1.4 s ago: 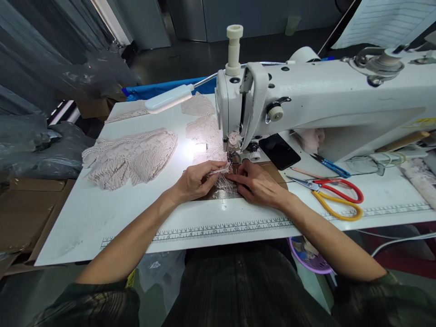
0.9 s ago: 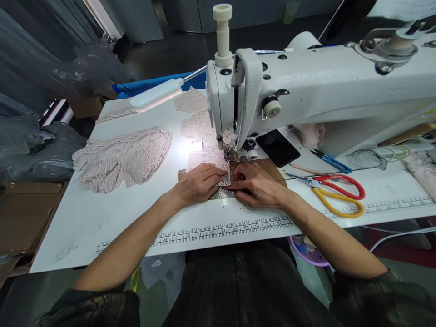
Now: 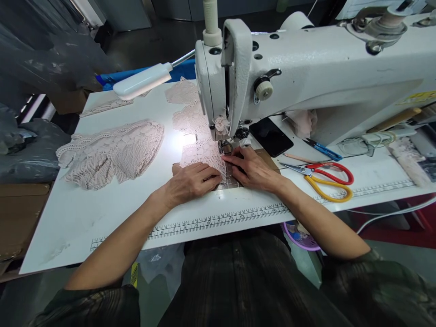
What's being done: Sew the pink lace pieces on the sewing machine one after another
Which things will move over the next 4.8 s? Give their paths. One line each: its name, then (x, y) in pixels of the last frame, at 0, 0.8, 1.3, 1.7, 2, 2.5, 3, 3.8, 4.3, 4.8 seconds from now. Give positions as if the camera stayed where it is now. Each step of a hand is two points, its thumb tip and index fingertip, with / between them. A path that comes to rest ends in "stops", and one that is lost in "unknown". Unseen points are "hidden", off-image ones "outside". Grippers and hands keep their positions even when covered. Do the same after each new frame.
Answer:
pink lace piece: (204, 159) (200, 155) (196, 149) (194, 146) (193, 144) (194, 140) (193, 137) (192, 135) (188, 130) (192, 119)
left hand: (217, 180)/(220, 182) (215, 187)/(219, 186) (218, 182)/(219, 176) (218, 181)/(219, 169) (219, 180)/(220, 165) (219, 178)/(219, 161) (220, 176)/(218, 155) (219, 170)/(217, 152) (214, 151)/(210, 137) (204, 132)/(201, 123)
right hand: (232, 169)/(220, 161) (234, 174)/(220, 173) (230, 170)/(220, 164) (230, 167)/(218, 159) (230, 166)/(220, 158) (231, 168)/(220, 161) (232, 163)/(223, 157) (236, 154)/(235, 155) (232, 160)/(229, 149) (233, 165)/(226, 152)

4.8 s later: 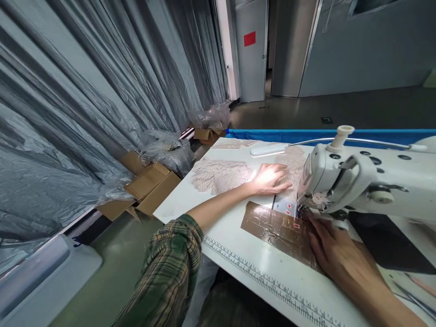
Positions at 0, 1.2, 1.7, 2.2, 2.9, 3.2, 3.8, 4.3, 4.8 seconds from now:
pink lace piece: (221, 174) (271, 231) (274, 245) (284, 233) (290, 233) (272, 231) stops
left hand: (288, 187)/(288, 179) (266, 199)/(263, 207) (276, 224)/(277, 218) (266, 210)/(263, 199) (279, 241)/(286, 227) (275, 215)/(277, 212) (274, 223)/(270, 203) (273, 230)/(271, 201) (275, 229)/(271, 201)
right hand: (311, 234)/(306, 215) (284, 259)/(284, 264) (289, 269)/(292, 280) (317, 223)/(323, 234) (316, 221)/(317, 224) (291, 214)/(281, 206) (293, 230)/(285, 219) (295, 230)/(286, 213) (300, 237)/(285, 225)

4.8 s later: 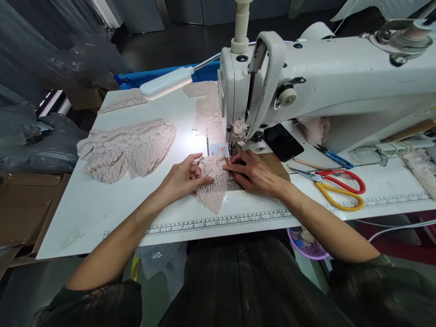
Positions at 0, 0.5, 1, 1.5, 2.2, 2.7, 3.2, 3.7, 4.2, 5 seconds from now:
pink lace piece: (213, 183) (213, 183) (212, 182) (214, 185) (218, 180) (220, 179) (220, 179) (222, 175) (223, 170) (221, 164)
left hand: (215, 181)/(204, 155) (212, 182)/(206, 158) (210, 182)/(206, 158) (220, 176)/(225, 170) (227, 169)/(228, 159) (226, 170)/(231, 160) (227, 171)/(231, 159) (226, 174)/(231, 164) (229, 168)/(230, 155) (222, 165)/(225, 153)
right hand: (236, 174)/(223, 170) (238, 176)/(224, 172) (237, 184)/(223, 183) (237, 185)/(222, 182) (240, 178)/(228, 176) (239, 178)/(228, 175) (239, 178)/(227, 174) (239, 176)/(228, 171) (237, 169)/(229, 162) (246, 169)/(233, 163)

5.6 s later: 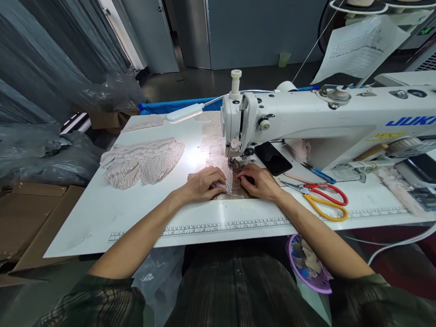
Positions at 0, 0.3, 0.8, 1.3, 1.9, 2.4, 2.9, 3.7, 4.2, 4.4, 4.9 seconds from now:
pink lace piece: (220, 171) (218, 167) (218, 166) (218, 165) (217, 165) (219, 165) (220, 166) (217, 167) (215, 163) stops
left hand: (227, 189)/(225, 188) (227, 182)/(224, 187) (227, 186)/(226, 188) (227, 182)/(225, 186) (225, 179)/(224, 183) (226, 183)/(227, 185) (226, 185)/(226, 186) (224, 187)/(225, 189) (223, 191)/(226, 190) (224, 190)/(227, 186) (227, 187)/(230, 179)
right hand: (242, 180)/(236, 181) (234, 190)/(230, 182) (235, 181)/(233, 184) (241, 174)/(240, 176) (230, 186)/(229, 184) (244, 172)/(237, 169) (238, 180)/(230, 174) stops

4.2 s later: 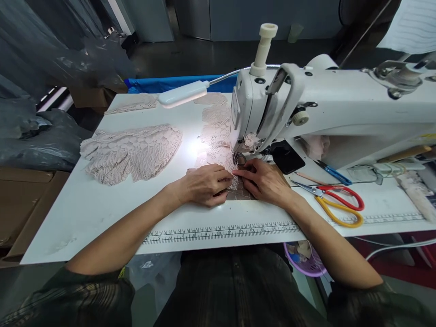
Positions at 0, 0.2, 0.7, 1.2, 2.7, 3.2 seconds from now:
left hand: (227, 191)/(230, 189) (228, 189)/(231, 184) (232, 186)/(236, 177) (234, 173)/(233, 175) (232, 181)/(235, 178) (231, 181)/(234, 173)
right hand: (244, 180)/(233, 172) (242, 177)/(234, 168) (242, 179)/(234, 169) (250, 173)/(243, 163) (244, 182)/(235, 176) (243, 179)/(234, 170)

